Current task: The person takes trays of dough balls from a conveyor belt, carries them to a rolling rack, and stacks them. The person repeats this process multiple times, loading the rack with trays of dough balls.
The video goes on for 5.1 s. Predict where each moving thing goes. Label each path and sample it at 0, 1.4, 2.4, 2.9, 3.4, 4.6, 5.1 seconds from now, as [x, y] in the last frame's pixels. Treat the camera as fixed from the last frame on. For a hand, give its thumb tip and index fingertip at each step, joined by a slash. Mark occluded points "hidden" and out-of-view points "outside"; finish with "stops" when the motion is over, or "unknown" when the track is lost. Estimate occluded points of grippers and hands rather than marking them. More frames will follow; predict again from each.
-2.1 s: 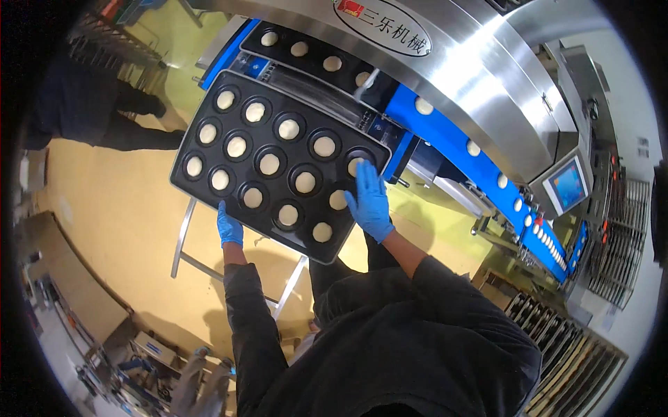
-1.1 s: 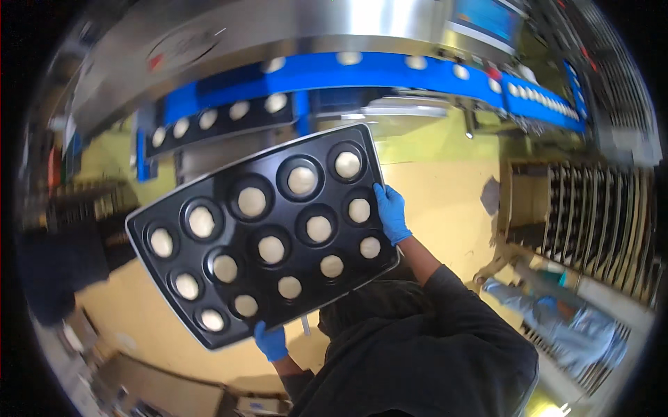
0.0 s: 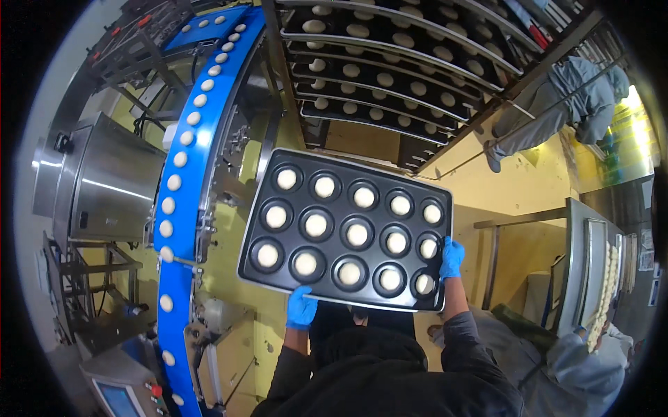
black tray of dough balls: [356, 232] [374, 121] [366, 122] [366, 122] hidden hidden hidden
left hand: [308, 289]/[308, 288] [333, 144]/[332, 136] [350, 168]/[349, 164] [321, 219]/[315, 221] [332, 304]/[335, 301] outside [355, 415]/[358, 410]
right hand: [450, 238]/[447, 246] [410, 201]/[405, 198] [390, 207]/[385, 206] [377, 134]/[369, 133] [381, 251]/[383, 250] outside outside

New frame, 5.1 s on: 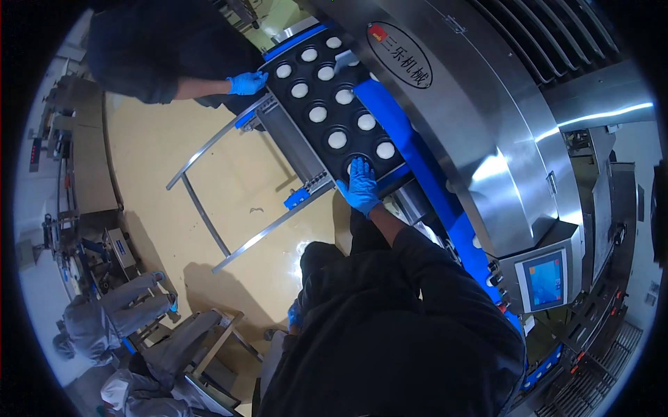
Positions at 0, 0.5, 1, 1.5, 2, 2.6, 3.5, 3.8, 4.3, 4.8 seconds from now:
black tray of dough balls: [342, 97] [342, 97] [342, 99] [323, 110] [306, 123] [287, 138] [288, 142] [284, 146] [317, 247] [371, 355]
left hand: [298, 299]/[298, 299] [301, 275]/[300, 272] [298, 277]/[295, 275] [296, 281]/[292, 277] [296, 282]/[293, 279] [299, 290]/[295, 282] [235, 154]/[246, 150] [234, 164]/[238, 155] [233, 236]/[242, 231] [355, 341]/[357, 340]
right hand: [343, 181]/[360, 160] [350, 193]/[356, 169] [351, 209]/[352, 196] [334, 224]/[332, 208] [361, 171]/[374, 150] [325, 159]/[333, 134] [332, 218]/[336, 209] [340, 215]/[337, 212] [355, 329]/[355, 325] [329, 390]/[329, 386]

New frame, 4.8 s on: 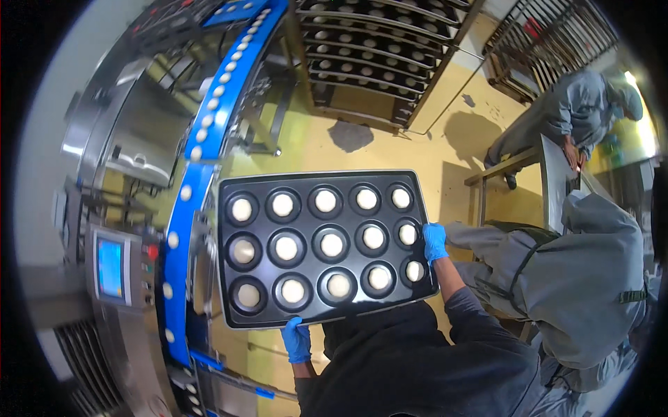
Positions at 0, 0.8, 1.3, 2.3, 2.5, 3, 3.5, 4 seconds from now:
black tray of dough balls: [331, 246] [356, 128] [366, 109] [363, 101] [370, 103] [354, 96] [359, 102] [358, 78]
left hand: [297, 319]/[293, 320] [317, 156]/[318, 155] [332, 126]/[335, 123] [324, 89]/[327, 88] [353, 95]/[358, 94] [361, 79]/[362, 79] [378, 84]/[381, 86] [331, 151]/[333, 154]
right hand: [426, 227]/[423, 229] [413, 149]/[412, 152] [413, 124]/[413, 122] [406, 117]/[407, 115] [397, 122]/[396, 119] [366, 145]/[363, 146] [358, 147]/[355, 150] [381, 153]/[379, 153]

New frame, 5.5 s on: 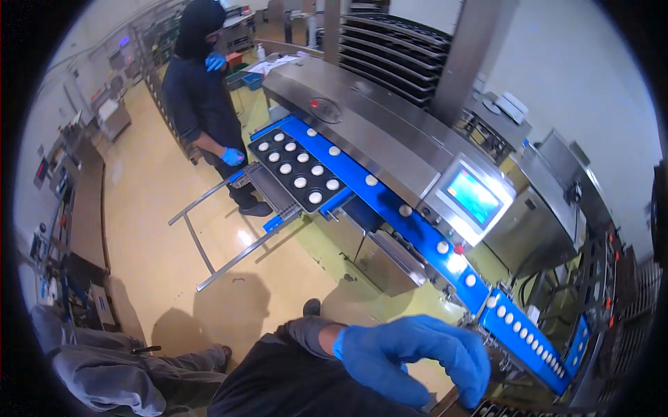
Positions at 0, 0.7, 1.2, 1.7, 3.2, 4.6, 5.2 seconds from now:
black tray of dough balls: [303, 158] [303, 158] [303, 158] [303, 158] [280, 176] [264, 194] [262, 190]
left hand: outside/[459, 413] [186, 137]/[204, 130] [292, 196]/[295, 197] [282, 288]/[279, 295] [294, 314]/[291, 319] [296, 308]/[297, 312] [296, 301]/[295, 302]
right hand: [394, 353]/[390, 352] [343, 270]/[340, 274] [347, 254]/[345, 258] [344, 275]/[344, 277] [308, 220]/[305, 203] [290, 199]/[292, 183] [314, 218]/[307, 202]

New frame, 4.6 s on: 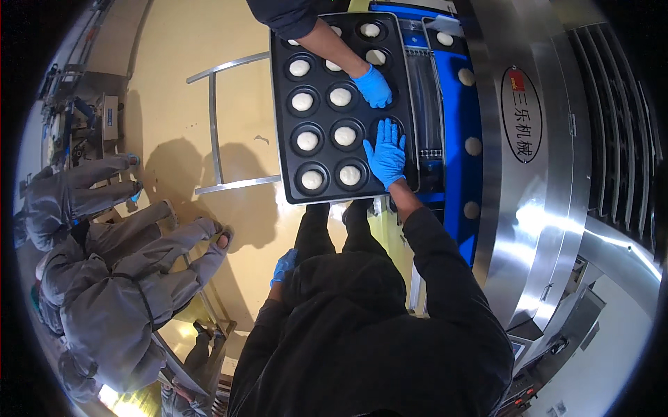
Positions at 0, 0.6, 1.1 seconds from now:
left hand: [294, 253]/[295, 251] [299, 249]/[297, 244] [262, 194]/[265, 193]
right hand: [368, 143]/[386, 122] [377, 195]/[385, 169] [369, 211]/[364, 210]

